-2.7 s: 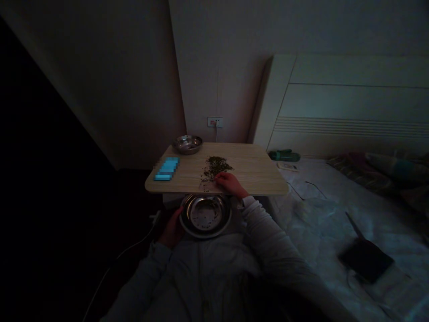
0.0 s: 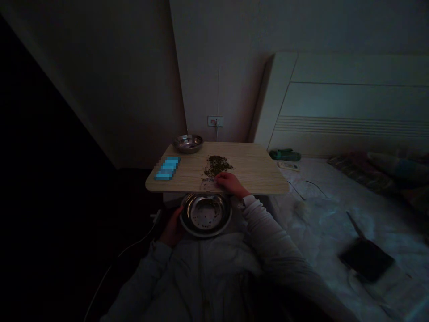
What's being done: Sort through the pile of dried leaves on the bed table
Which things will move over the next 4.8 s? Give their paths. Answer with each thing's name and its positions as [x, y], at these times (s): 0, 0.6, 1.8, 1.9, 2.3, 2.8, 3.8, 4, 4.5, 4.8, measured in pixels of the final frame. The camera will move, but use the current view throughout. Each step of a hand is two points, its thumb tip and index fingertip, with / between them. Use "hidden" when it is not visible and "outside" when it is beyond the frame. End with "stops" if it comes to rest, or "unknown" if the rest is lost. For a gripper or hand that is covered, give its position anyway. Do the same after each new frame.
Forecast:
right hand: [214, 181]/[213, 182] [216, 178]/[214, 179] [217, 180]/[216, 182] [218, 180]/[217, 182] [222, 180]/[221, 181] [223, 177]/[221, 178] [215, 174]/[213, 175] stops

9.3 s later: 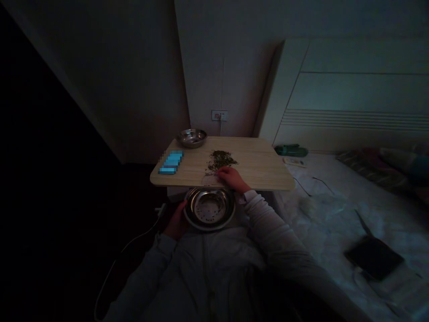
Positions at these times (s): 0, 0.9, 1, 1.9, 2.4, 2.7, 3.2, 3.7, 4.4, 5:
small clear plastic scraper: [211, 174] [211, 177] [211, 177] [211, 177] [210, 176] [210, 176] [213, 173] [228, 174] [235, 167] [227, 164]
right hand: [216, 174]/[214, 176] [217, 174]/[214, 176] [217, 174]/[214, 176] [217, 175]/[214, 177] [216, 175]/[214, 177] [216, 175]/[214, 176] [219, 177]/[217, 177] [234, 174]/[233, 175] [241, 166]/[239, 166] [232, 163]/[230, 161]

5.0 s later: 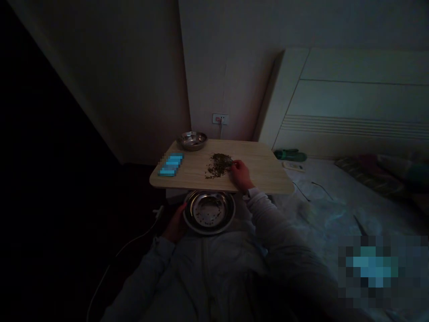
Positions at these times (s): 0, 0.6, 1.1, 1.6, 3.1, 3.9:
right hand: [232, 166]/[230, 164] [230, 169]/[227, 166] [228, 170]/[225, 169] [228, 173]/[223, 172] [227, 176]/[222, 175] [227, 176]/[222, 176]

